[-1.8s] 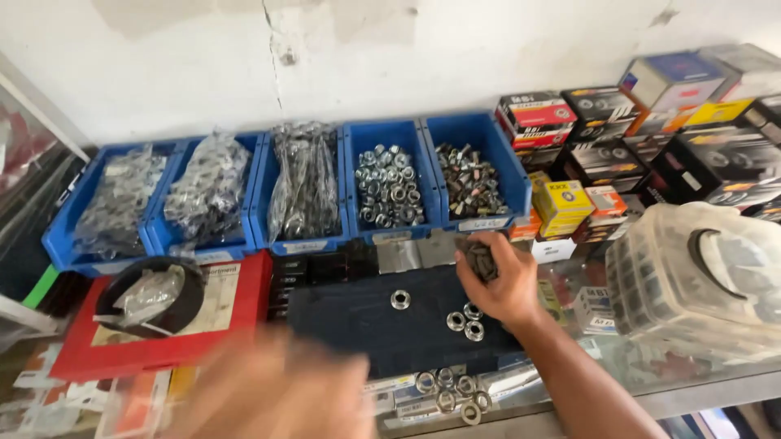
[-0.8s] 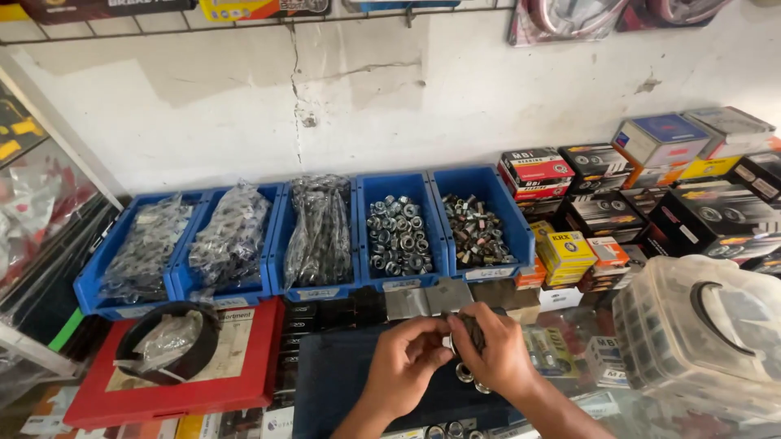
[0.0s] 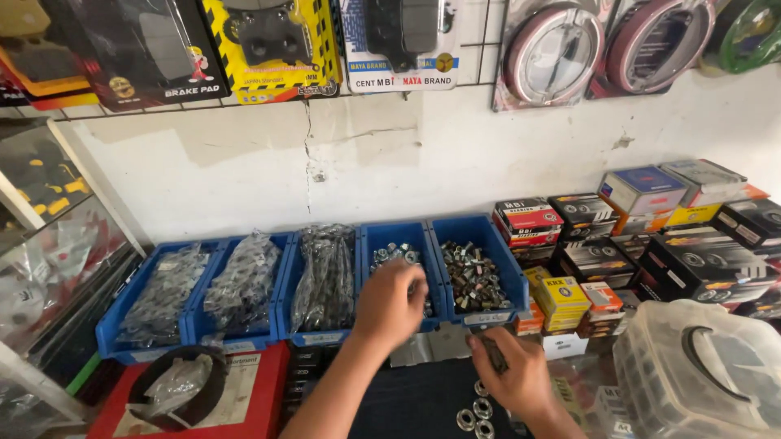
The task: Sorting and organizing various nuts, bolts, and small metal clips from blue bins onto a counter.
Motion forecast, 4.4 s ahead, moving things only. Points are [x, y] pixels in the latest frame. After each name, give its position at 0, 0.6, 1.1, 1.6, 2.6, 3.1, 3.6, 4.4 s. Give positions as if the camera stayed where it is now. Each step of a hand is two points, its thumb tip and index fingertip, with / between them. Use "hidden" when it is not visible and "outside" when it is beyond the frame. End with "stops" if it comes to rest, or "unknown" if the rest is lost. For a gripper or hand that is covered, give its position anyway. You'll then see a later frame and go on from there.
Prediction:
dirty grey-brown rag: [493, 354] [489, 357] [465, 377] [460, 373] [489, 352] [482, 354] [474, 364] [445, 400]
silver flange nut: [466, 420] [454, 417] [453, 403] hidden hidden hidden hidden hidden
silver flange nut: hidden hidden hidden hidden hidden hidden outside [428, 403]
left hand: [420, 284]/[421, 290] [453, 432]/[453, 417] [452, 415]/[452, 398] [442, 395]/[440, 361] [404, 304]/[399, 288] outside outside [428, 411]/[430, 402]
right hand: [475, 345]/[481, 342] [469, 350]/[472, 354] [456, 371]/[454, 367] [441, 382]/[440, 363] [467, 346]/[476, 346] [464, 353]/[473, 349] [454, 362]/[462, 360] [440, 395]/[439, 356]

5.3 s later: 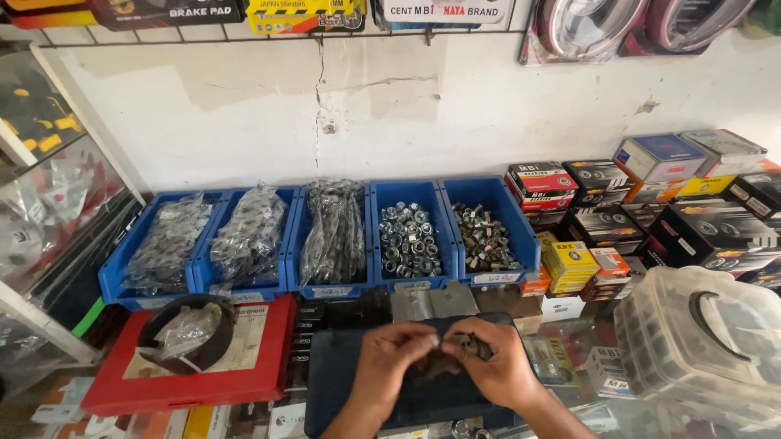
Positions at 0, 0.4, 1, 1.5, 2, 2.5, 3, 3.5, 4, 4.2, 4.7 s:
dirty grey-brown rag: [461, 349] [494, 317] [486, 313] [480, 306] [463, 333] [462, 319] [459, 328] [457, 316] [476, 307] [457, 324] [455, 339]
silver flange nut: [487, 363] [487, 363] [485, 360] [439, 312] [439, 320] [439, 327] [434, 316] hidden hidden hidden hidden
silver flange nut: [491, 383] [491, 383] [488, 383] hidden hidden hidden hidden hidden [448, 326] [432, 352] [431, 352]
silver flange nut: [434, 340] [393, 251] hidden hidden hidden hidden hidden hidden hidden hidden hidden
left hand: [431, 346]/[435, 336] [408, 248]/[410, 248] [480, 391]/[498, 379] [426, 311]/[440, 306] [441, 332]/[453, 330] [434, 319]/[438, 323] [437, 320]/[438, 320] [452, 342]/[455, 332] [460, 335]/[461, 319] [438, 314]/[454, 328] [437, 322]/[444, 336]
right hand: [449, 349]/[449, 344] [482, 313]/[483, 294] [466, 316]/[477, 308] [476, 324]/[471, 290] [446, 353]/[447, 316] [449, 341]/[450, 298] [462, 345]/[455, 322] [450, 337]/[452, 325] [469, 316]/[461, 309] [470, 335]/[453, 299] [478, 353]/[448, 320]

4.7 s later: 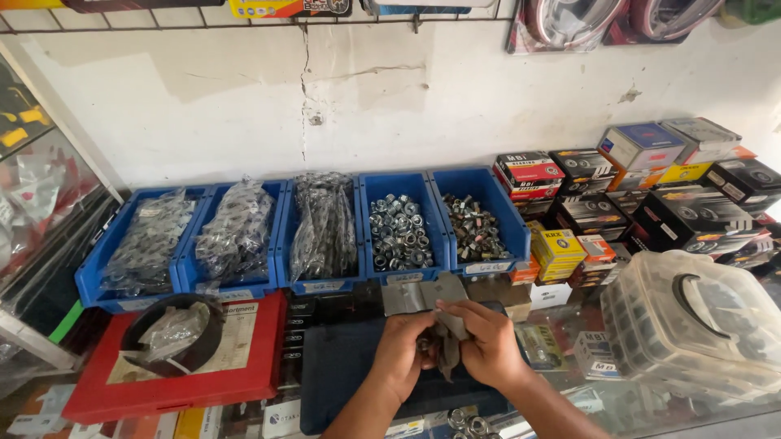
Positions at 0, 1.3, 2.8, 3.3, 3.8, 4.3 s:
dirty grey-brown rag: [448, 329] [499, 281] [466, 327] [471, 303] [471, 318] [471, 325]
silver flange nut: hidden [489, 327] [449, 317] [441, 315] [447, 315] hidden
left hand: [430, 314]/[437, 328] [446, 285]/[462, 278] [443, 320]/[451, 315] [434, 310]/[445, 298] [447, 317]/[453, 325] [447, 315]/[444, 320]
right hand: [472, 342]/[441, 312] [508, 286]/[504, 273] [455, 317]/[450, 308] [475, 292]/[476, 285] [459, 328]/[451, 320] [455, 335]/[460, 324]

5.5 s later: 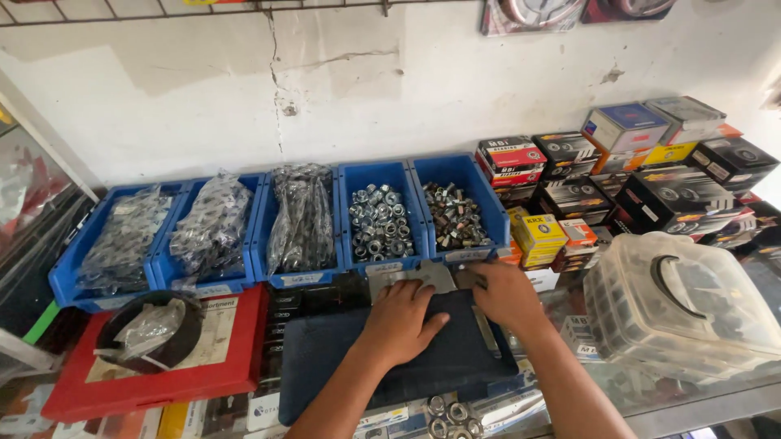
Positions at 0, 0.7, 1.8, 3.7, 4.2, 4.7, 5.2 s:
dirty grey-brown rag: [467, 278] [440, 283] [499, 299] [485, 375] [507, 326] [507, 321] [493, 302]
silver flange nut: [436, 405] hidden hidden hidden [481, 345] [397, 228] hidden
silver flange nut: [438, 427] hidden hidden hidden hidden hidden [452, 294]
left hand: [443, 316]/[430, 290] [461, 411]/[450, 395] [441, 423]/[443, 417] [453, 385]/[462, 384] [472, 340]/[486, 364] [404, 236]/[385, 228] [453, 318]/[448, 281]
right hand: [480, 287]/[469, 269] [441, 299]/[437, 268] [481, 307]/[480, 297] [466, 383]/[472, 374] [493, 333]/[498, 308] [483, 323]/[498, 314] [493, 314]/[481, 281]

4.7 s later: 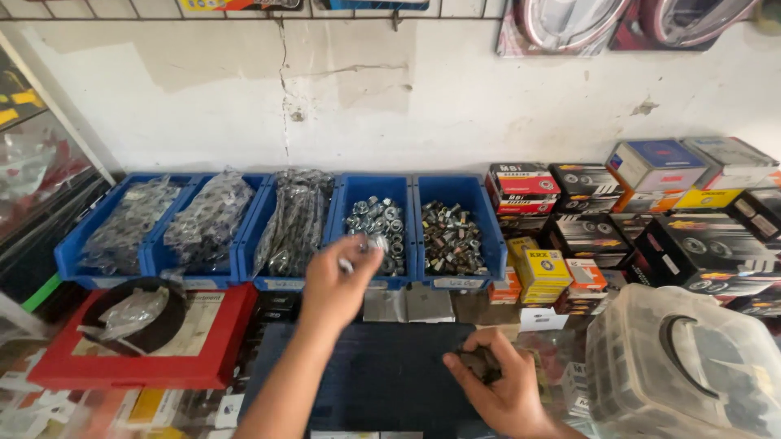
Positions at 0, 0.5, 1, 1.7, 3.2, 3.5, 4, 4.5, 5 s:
dirty grey-brown rag: [478, 363] [467, 340] [465, 357] [461, 348] [448, 374] [460, 352] [469, 345] [462, 377] [468, 350]
silver flange nut: hidden [418, 327] [426, 335] [439, 348] hidden hidden hidden hidden hidden
silver flange nut: hidden hidden hidden hidden hidden [401, 373] [428, 336] [439, 365] [388, 289]
left hand: [380, 256]/[366, 244] [422, 350]/[422, 310] [440, 366]/[444, 347] [441, 367]/[443, 342] unknown
right hand: [452, 362]/[469, 355] [464, 353]/[457, 316] [449, 364]/[450, 349] [451, 360]/[444, 330] [437, 384]/[430, 362] [447, 362]/[445, 332] [464, 353]/[465, 318] [448, 380]/[451, 364] [451, 353]/[453, 333]

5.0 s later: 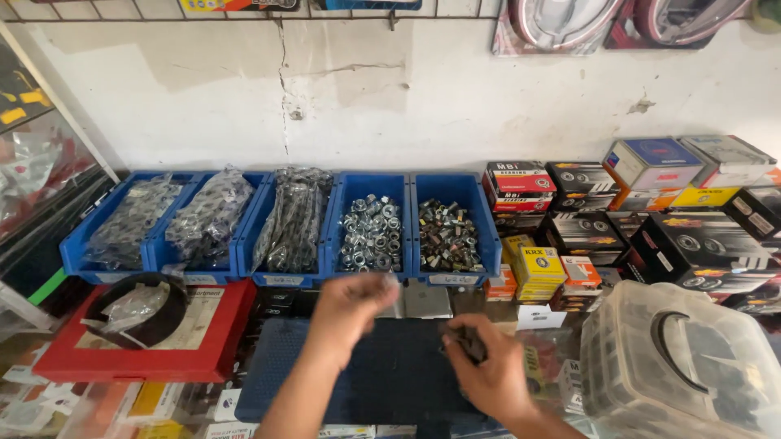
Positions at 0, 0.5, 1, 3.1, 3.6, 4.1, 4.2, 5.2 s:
dirty grey-brown rag: [467, 343] [456, 341] [449, 344] [457, 345] [464, 341] [463, 347] [459, 345] [449, 364]
silver flange nut: hidden [402, 315] hidden hidden hidden [440, 338] [436, 342] [366, 257]
left hand: [394, 286]/[396, 284] [405, 334]/[415, 309] [433, 360]/[435, 323] unknown
right hand: [450, 345]/[453, 326] [443, 348]/[448, 319] [444, 349]/[443, 330] [440, 349]/[436, 334] [452, 339]/[443, 325] [447, 338]/[450, 324] [444, 337]/[449, 330] [425, 363]/[440, 361]

